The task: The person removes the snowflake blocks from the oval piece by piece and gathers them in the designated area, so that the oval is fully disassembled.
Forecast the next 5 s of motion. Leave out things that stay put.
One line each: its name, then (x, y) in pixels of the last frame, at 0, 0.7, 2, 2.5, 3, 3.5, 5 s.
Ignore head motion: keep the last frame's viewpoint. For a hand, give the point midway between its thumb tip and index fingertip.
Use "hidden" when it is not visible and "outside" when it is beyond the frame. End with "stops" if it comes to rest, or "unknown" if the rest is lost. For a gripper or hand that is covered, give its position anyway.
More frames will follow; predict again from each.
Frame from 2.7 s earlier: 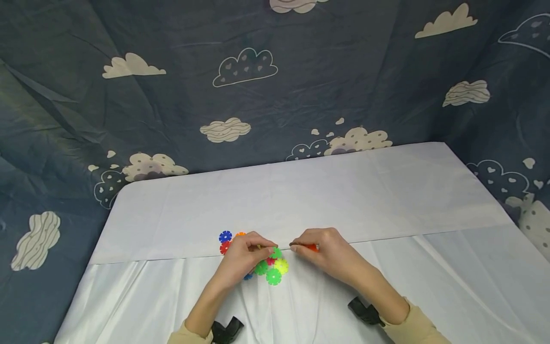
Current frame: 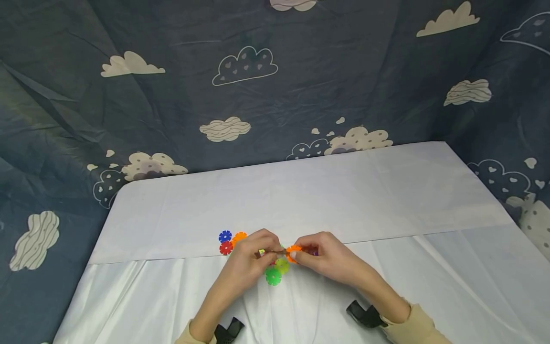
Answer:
brown snowflake block: (278, 252) (278, 250) (266, 239) stops
orange snowflake block: (291, 254) (291, 251) (295, 247) (291, 248) (285, 255) (286, 254) (257, 278)
orange snowflake block: (298, 248) (297, 246) (301, 242) (299, 252) (298, 264) (295, 256) (297, 247)
left hand: (289, 254) (287, 251) (266, 240) (284, 244) (296, 260) (295, 254) (269, 272)

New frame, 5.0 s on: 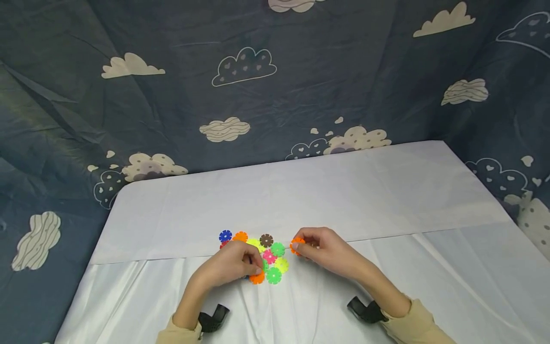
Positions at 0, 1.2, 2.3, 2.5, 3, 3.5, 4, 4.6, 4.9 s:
orange snowflake block: (297, 246) (287, 257) (278, 250) (278, 250) (278, 250) (278, 247) (279, 244) (285, 253) (288, 253)
purple snowflake block: hidden (299, 266) (290, 251) (290, 251) (290, 252) (290, 250) (294, 241) stops
left hand: (269, 270) (295, 260) (287, 254) (287, 254) (287, 254) (287, 252) (286, 248) (289, 255) (289, 252)

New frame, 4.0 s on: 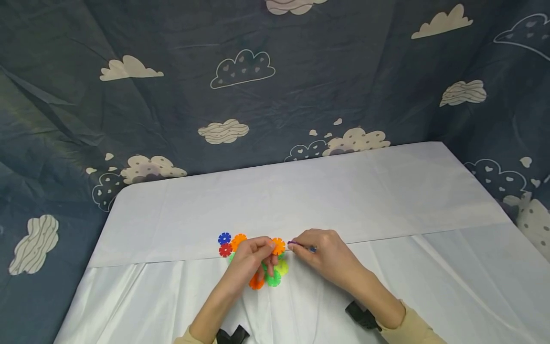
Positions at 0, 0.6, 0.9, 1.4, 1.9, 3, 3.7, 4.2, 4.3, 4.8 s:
orange snowflake block: (278, 247) (285, 255) stops
purple snowflake block: (293, 243) (293, 243) (293, 243) (287, 248) (281, 254) (279, 252) (283, 260) (292, 278) stops
white snowflake block: hidden hidden hidden hidden (295, 250) (291, 250) (299, 238) (298, 240) (299, 240) (292, 246)
left hand: (285, 250) (289, 257) (289, 254) (291, 250) (294, 255) (287, 250) (290, 259) (297, 275) (296, 273) (291, 254)

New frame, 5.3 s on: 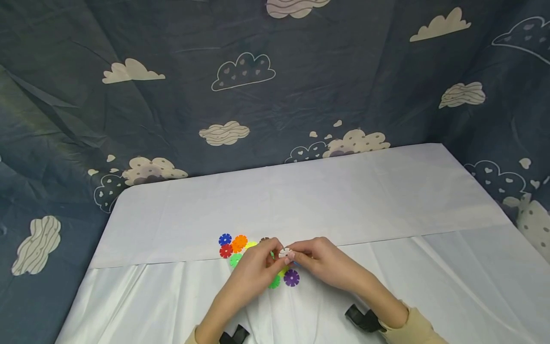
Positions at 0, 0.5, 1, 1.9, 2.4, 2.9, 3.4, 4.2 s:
white snowflake block: (284, 253) (281, 250) (282, 253) (284, 251) (282, 251) (283, 253) (283, 250) (275, 245)
light blue snowflake block: hidden (293, 253) (294, 257) (294, 252) (290, 253) (292, 255) (294, 252) (297, 232)
left hand: (294, 259) (292, 254) (293, 255) (293, 252) (288, 251) (288, 251) (289, 250) (284, 247)
right hand: (292, 255) (298, 251) (300, 263) (303, 257) (297, 259) (299, 260) (300, 258) (304, 235)

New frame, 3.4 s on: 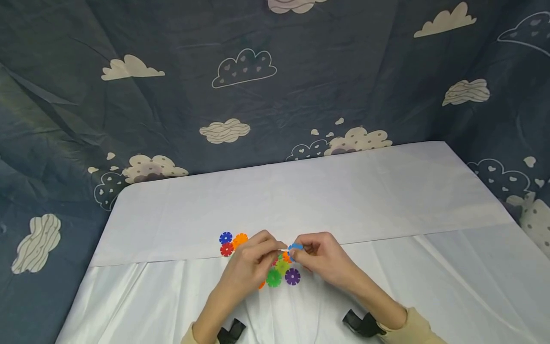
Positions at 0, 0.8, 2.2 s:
white snowflake block: (284, 249) (276, 244) (262, 251)
light blue snowflake block: (295, 251) (298, 231) (300, 233)
left hand: (290, 249) (285, 247) (269, 247)
right hand: (301, 257) (305, 234) (307, 234)

